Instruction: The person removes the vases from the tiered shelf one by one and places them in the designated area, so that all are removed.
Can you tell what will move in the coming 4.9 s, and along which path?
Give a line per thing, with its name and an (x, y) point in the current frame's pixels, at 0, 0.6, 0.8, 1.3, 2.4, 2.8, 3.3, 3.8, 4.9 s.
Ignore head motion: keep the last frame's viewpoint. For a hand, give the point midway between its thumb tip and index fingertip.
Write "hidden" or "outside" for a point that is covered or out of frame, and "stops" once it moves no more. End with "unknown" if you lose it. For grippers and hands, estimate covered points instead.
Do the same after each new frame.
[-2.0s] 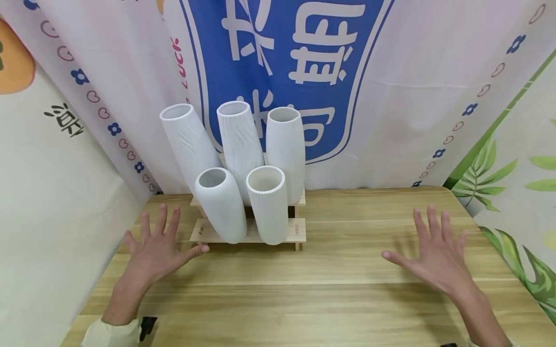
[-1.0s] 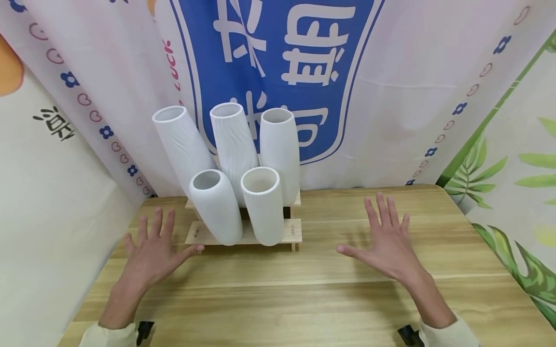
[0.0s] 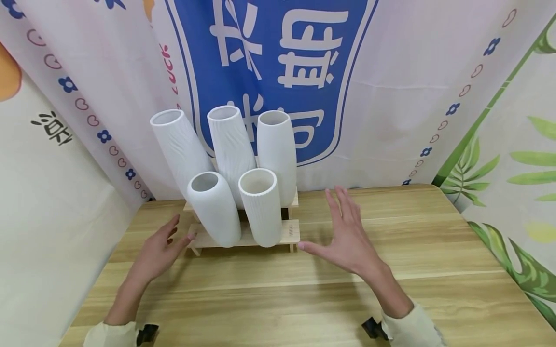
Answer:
short ribbed white cylindrical vase: (261, 207) (261, 207) (261, 207) (261, 207) (262, 207) (261, 207) (262, 213) (272, 220) (308, 231)
right hand: (305, 215) (286, 208) (282, 207) (272, 206) (256, 205) (254, 207) (257, 210) (265, 220) (302, 229)

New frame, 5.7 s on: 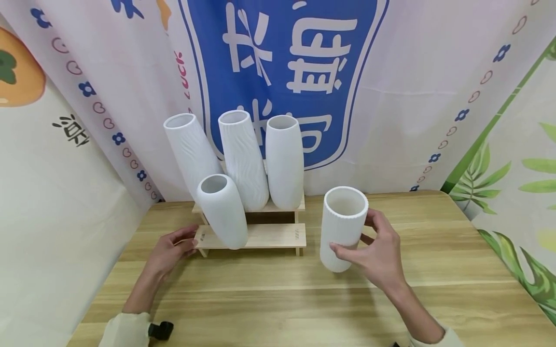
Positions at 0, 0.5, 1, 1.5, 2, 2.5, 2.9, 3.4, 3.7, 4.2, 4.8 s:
short ribbed white cylindrical vase: (342, 229) (360, 230) (359, 216) (348, 202) (345, 189) (335, 181) (330, 178) (328, 178) (325, 178) (322, 182) (321, 186)
right hand: (336, 228) (354, 228) (354, 213) (344, 199) (340, 187) (330, 179) (326, 175) (325, 176) (320, 176) (317, 178) (318, 183)

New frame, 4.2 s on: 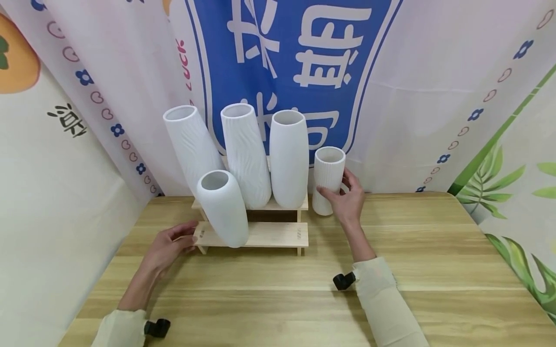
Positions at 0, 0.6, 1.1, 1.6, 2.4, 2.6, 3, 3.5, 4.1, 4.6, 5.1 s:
short rounded white vase: (224, 208) (224, 208) (224, 208) (224, 208) (224, 208) (224, 208) (224, 208) (224, 208) (223, 206) (222, 207) (233, 217)
right hand: (321, 177) (322, 181) (325, 177) (324, 172) (277, 193) (269, 195) (248, 202) (221, 205) (217, 206) (218, 210) (228, 217)

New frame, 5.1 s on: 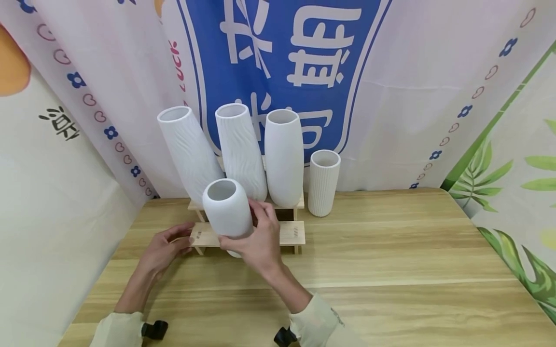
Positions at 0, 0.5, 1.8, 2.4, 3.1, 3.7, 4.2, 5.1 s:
short rounded white vase: (229, 217) (258, 216) (341, 207) (369, 203) (390, 202) (379, 188) (367, 179) (355, 175)
right hand: (224, 217) (252, 217) (333, 209) (362, 206) (382, 206) (372, 189) (361, 179) (349, 174)

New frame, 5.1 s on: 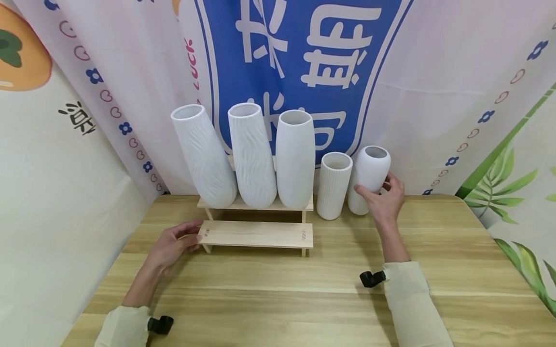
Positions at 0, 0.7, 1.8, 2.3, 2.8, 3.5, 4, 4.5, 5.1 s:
tall smooth white vase: (295, 159) (295, 159) (295, 159) (295, 159) (295, 159) (295, 159) (295, 160) (298, 164) (324, 172)
right hand: (361, 177) (358, 180) (361, 178) (363, 170) (328, 168) (292, 167) (286, 170) (289, 174) (313, 183)

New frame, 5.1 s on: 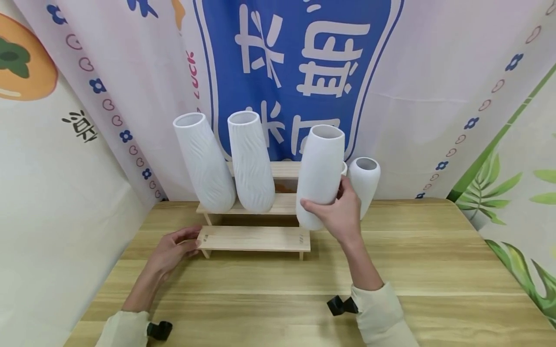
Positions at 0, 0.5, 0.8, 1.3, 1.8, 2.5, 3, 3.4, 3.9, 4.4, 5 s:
tall smooth white vase: (320, 176) (353, 177) (377, 176) (396, 181) (410, 183) (412, 184) (405, 181) (402, 179) (398, 180) (396, 184) (395, 184)
right hand: (309, 187) (340, 187) (360, 187) (379, 192) (394, 193) (396, 192) (390, 187) (388, 185) (384, 185) stops

